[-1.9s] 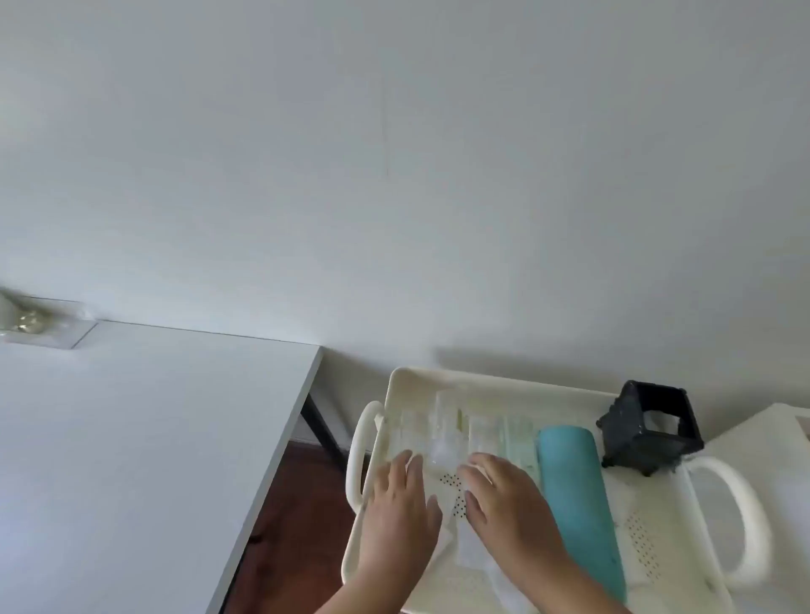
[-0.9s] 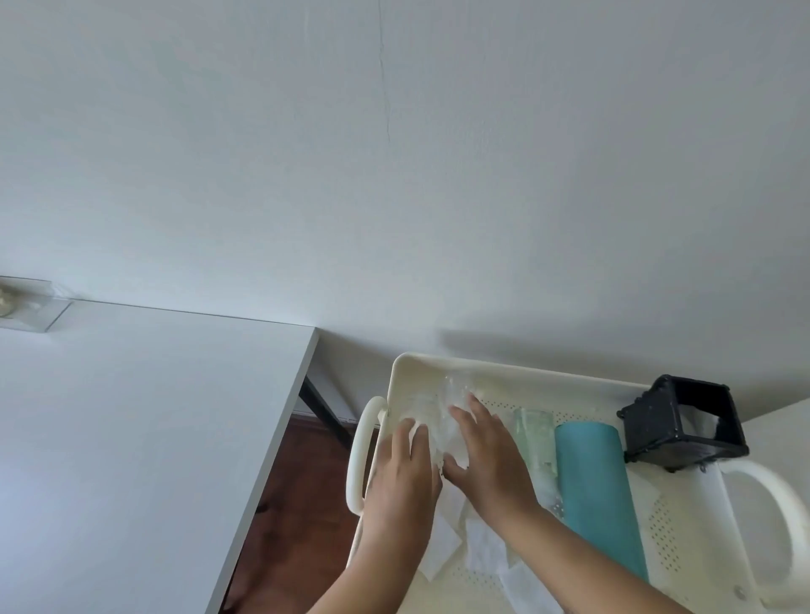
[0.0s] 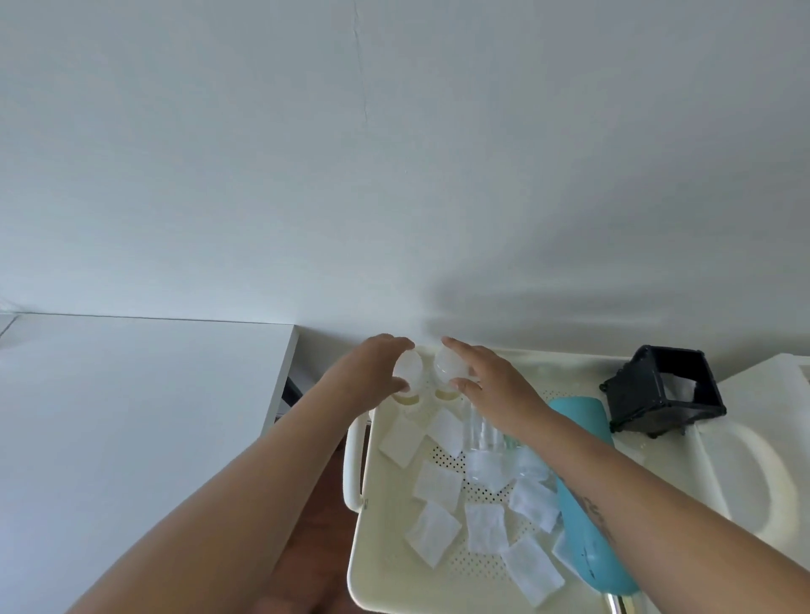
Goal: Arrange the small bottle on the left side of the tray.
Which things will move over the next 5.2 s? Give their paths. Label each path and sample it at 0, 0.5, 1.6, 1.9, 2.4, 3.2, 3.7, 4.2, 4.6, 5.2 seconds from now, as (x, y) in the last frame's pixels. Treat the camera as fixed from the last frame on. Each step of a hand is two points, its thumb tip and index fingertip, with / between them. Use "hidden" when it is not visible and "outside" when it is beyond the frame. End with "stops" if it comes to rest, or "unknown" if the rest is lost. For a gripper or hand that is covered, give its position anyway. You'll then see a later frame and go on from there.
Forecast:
small clear bottle with white cap: (486, 437) (486, 437) (486, 437) (486, 437) (493, 421) (502, 397) (503, 378) (498, 379) stops
small greenish bottle with white cap: (529, 453) (529, 453) (529, 453) (529, 453) (541, 424) (556, 404) (546, 382) (539, 380) (536, 377) (532, 378)
white square cotton pad: (490, 470) (490, 470) hidden hidden hidden hidden (502, 400) (495, 414) stops
left hand: (407, 381)/(412, 338) (409, 370)/(410, 334) (493, 479)/(492, 438) (490, 500)/(497, 462) (481, 502)/(488, 468) (495, 414)/(493, 372) (500, 375)/(492, 353) (493, 384)/(498, 345) (489, 376)/(499, 336) (489, 378)/(496, 340)
right hand: (455, 377)/(445, 336) (451, 377)/(444, 335) (520, 476)/(522, 441) (516, 486)/(515, 440) (523, 485)/(515, 449) (534, 413)/(531, 385) (528, 384)/(522, 352) stops

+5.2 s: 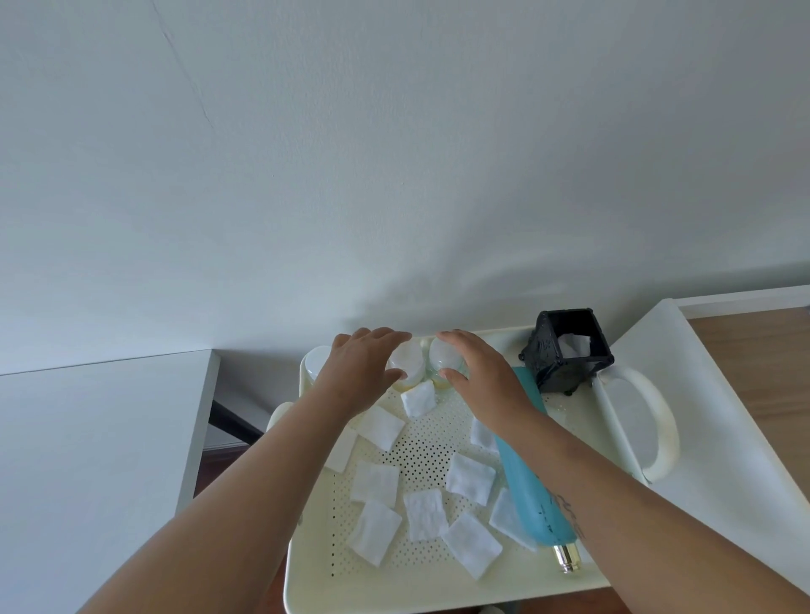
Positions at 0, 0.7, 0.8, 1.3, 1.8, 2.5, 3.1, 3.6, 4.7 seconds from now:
blue bottle with gold pump: (532, 461) (532, 461) (532, 461) (534, 446) (542, 434) (538, 403) (521, 348) (504, 348) (499, 343)
left hand: (406, 368)/(408, 329) (438, 411)/(437, 377) (443, 398)/(440, 359) (448, 386)/(446, 337) (496, 464)/(518, 404) (518, 435)/(523, 368) (507, 352)/(505, 299) (498, 355)/(489, 296) (436, 353)/(436, 341)
right hand: (445, 368)/(440, 333) (501, 438)/(504, 398) (507, 460)/(519, 418) (510, 531)/(541, 449) (519, 506)/(548, 441) (548, 461)/(559, 409) (528, 318)/(540, 309) (505, 315)/(499, 296) (537, 354)/(543, 352)

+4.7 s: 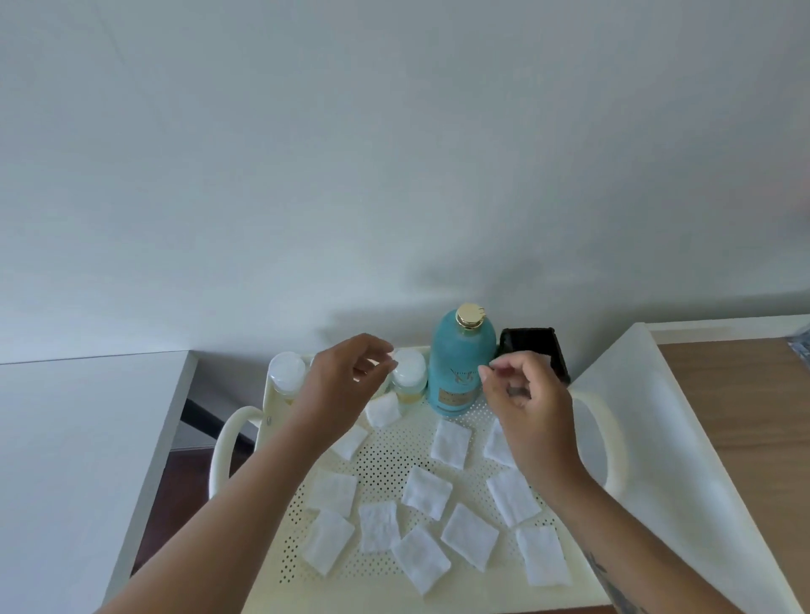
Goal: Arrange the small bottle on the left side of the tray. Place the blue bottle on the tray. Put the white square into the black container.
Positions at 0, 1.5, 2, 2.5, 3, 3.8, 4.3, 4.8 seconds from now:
white square cotton pad: (383, 410) (379, 424) (390, 442) (523, 382) (539, 358) (535, 363) hidden hidden
white square cotton pad: (348, 441) (340, 434) (331, 460) (420, 444) (500, 420) (520, 402) (530, 398) (520, 378)
left hand: (390, 366)/(391, 354) (333, 435)/(328, 437) (331, 456)/(326, 458) (411, 436)/(406, 434) (470, 424)/(466, 421) (488, 406)/(481, 402) (490, 402)/(485, 397) (434, 413)/(425, 398)
right hand: (484, 372)/(491, 371) (390, 425)/(398, 430) (408, 447)/(414, 457) (543, 377)/(547, 376) (538, 352)/(546, 350) (559, 354)/(565, 366) (526, 384)/(525, 377) (524, 374)/(529, 383)

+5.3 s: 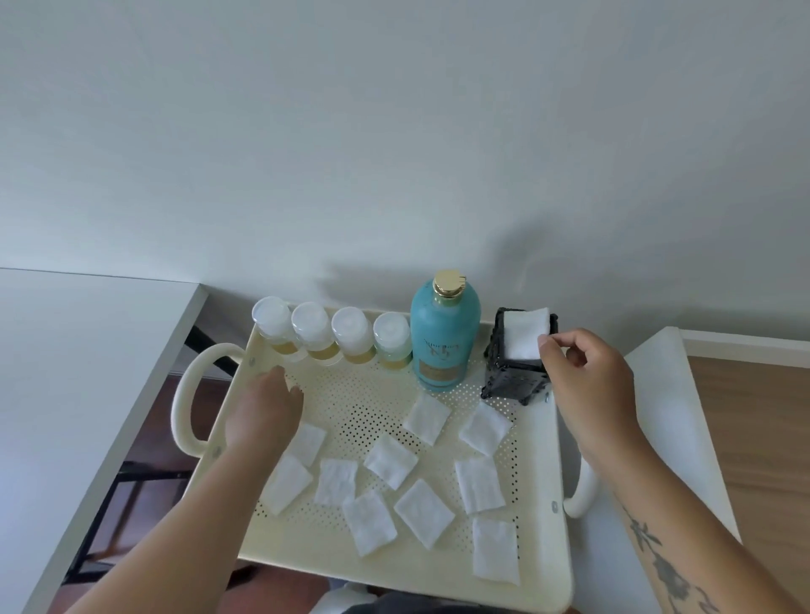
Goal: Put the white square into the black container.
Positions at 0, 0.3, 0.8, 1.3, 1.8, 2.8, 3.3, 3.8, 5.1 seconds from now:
white square cotton pad: (285, 384) (285, 384) (286, 388) (293, 378) (388, 373) (513, 342) (528, 340) (524, 339) (526, 345)
white square cotton pad: (304, 442) (304, 442) (304, 442) (304, 442) (304, 442) (304, 442) (304, 442) (303, 440) (411, 395)
left hand: (291, 383)/(282, 379) (287, 393)/(280, 405) (277, 398)/(274, 407) (290, 382)/(288, 392) (380, 371)/(381, 381) (302, 424)/(297, 422) (299, 437)/(283, 438) (291, 432)/(274, 440) (394, 388)/(394, 388)
right hand: (546, 340)/(543, 354) (537, 349)/(539, 369) (546, 348)/(542, 342) (522, 350)/(529, 372) (488, 356)/(489, 366) (531, 333)/(530, 340) (543, 332)/(544, 343) (537, 356)/(535, 358) (446, 381)/(451, 363)

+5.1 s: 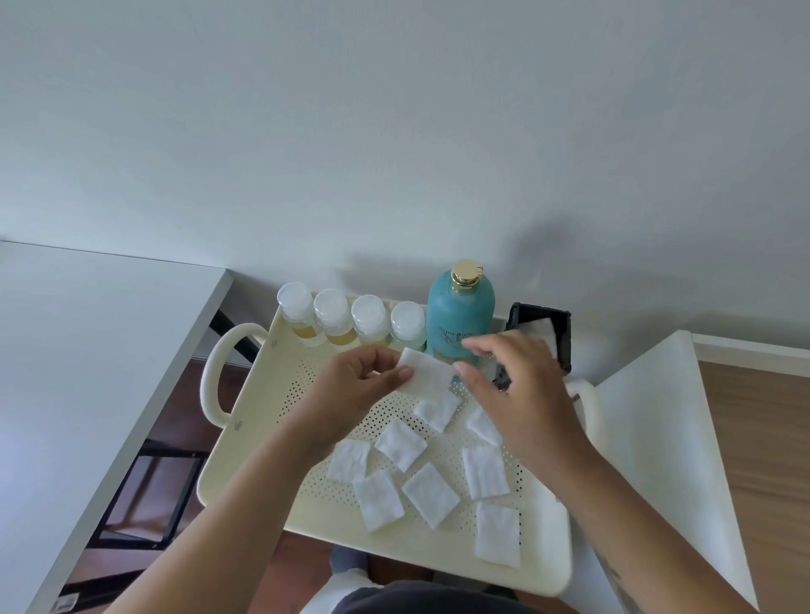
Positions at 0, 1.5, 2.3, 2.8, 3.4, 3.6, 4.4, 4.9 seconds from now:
white square cotton pad: (425, 376) (536, 332) (532, 334) (529, 335) (529, 335) (529, 335) hidden hidden
white square cotton pad: hidden (313, 441) (351, 384) (400, 376) (437, 385) (436, 388) (539, 331) (536, 335)
left hand: (410, 369)/(410, 370) (307, 426)/(301, 429) (350, 374)/(342, 376) (393, 368)/(391, 371) (433, 373)/(432, 374) (429, 378)/(428, 376) (349, 446)/(348, 430) (349, 447)/(349, 435)
right hand: (459, 365)/(465, 348) (552, 338)/(551, 341) (546, 338)/(543, 349) (516, 344)/(517, 349) (460, 376)/(462, 374) (455, 380)/(456, 383) (560, 315)/(558, 317) (560, 338)/(560, 329)

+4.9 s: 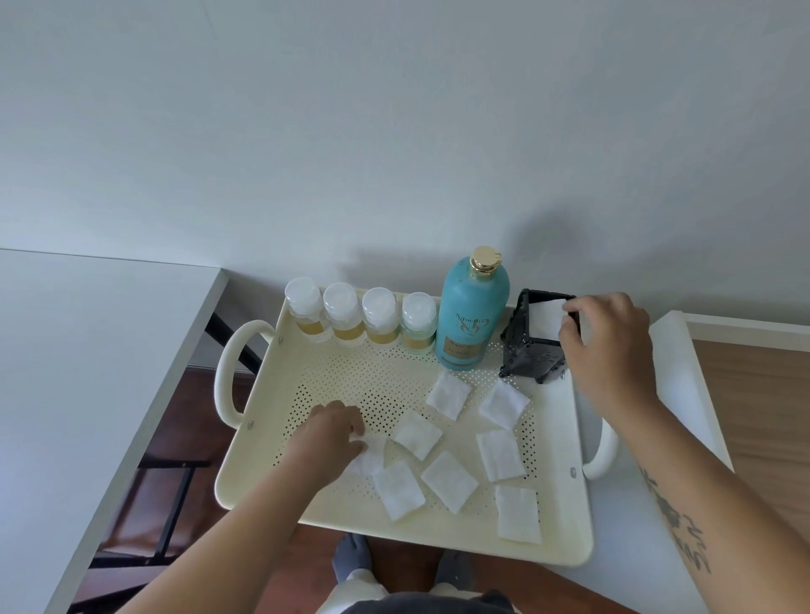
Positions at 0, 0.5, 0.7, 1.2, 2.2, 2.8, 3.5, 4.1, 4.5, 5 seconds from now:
white square cotton pad: (367, 454) (364, 424) (383, 405) (469, 396) (547, 317) (543, 318) (550, 316) hidden hidden hidden
white square cotton pad: (416, 434) (416, 434) (416, 434) (416, 434) (422, 439) (420, 414) (497, 355) (557, 312) (549, 317) (548, 320)
left hand: (365, 440)/(364, 428) (361, 422)/(356, 413) (379, 400)/(375, 399) (458, 386)/(455, 386) (422, 422)/(426, 398) (414, 408)/(418, 397) (480, 359)/(475, 362) (444, 377)/(433, 367) (446, 384)/(436, 375) (449, 378)/(442, 379)
right hand: (571, 321)/(570, 313) (548, 333)/(555, 338) (558, 333)/(563, 327) (474, 391)/(476, 389) (569, 311)/(571, 304) (552, 327)/(551, 338) (505, 362)/(513, 355) (568, 303)/(568, 307) (573, 315)/(578, 307) (548, 332)/(558, 336)

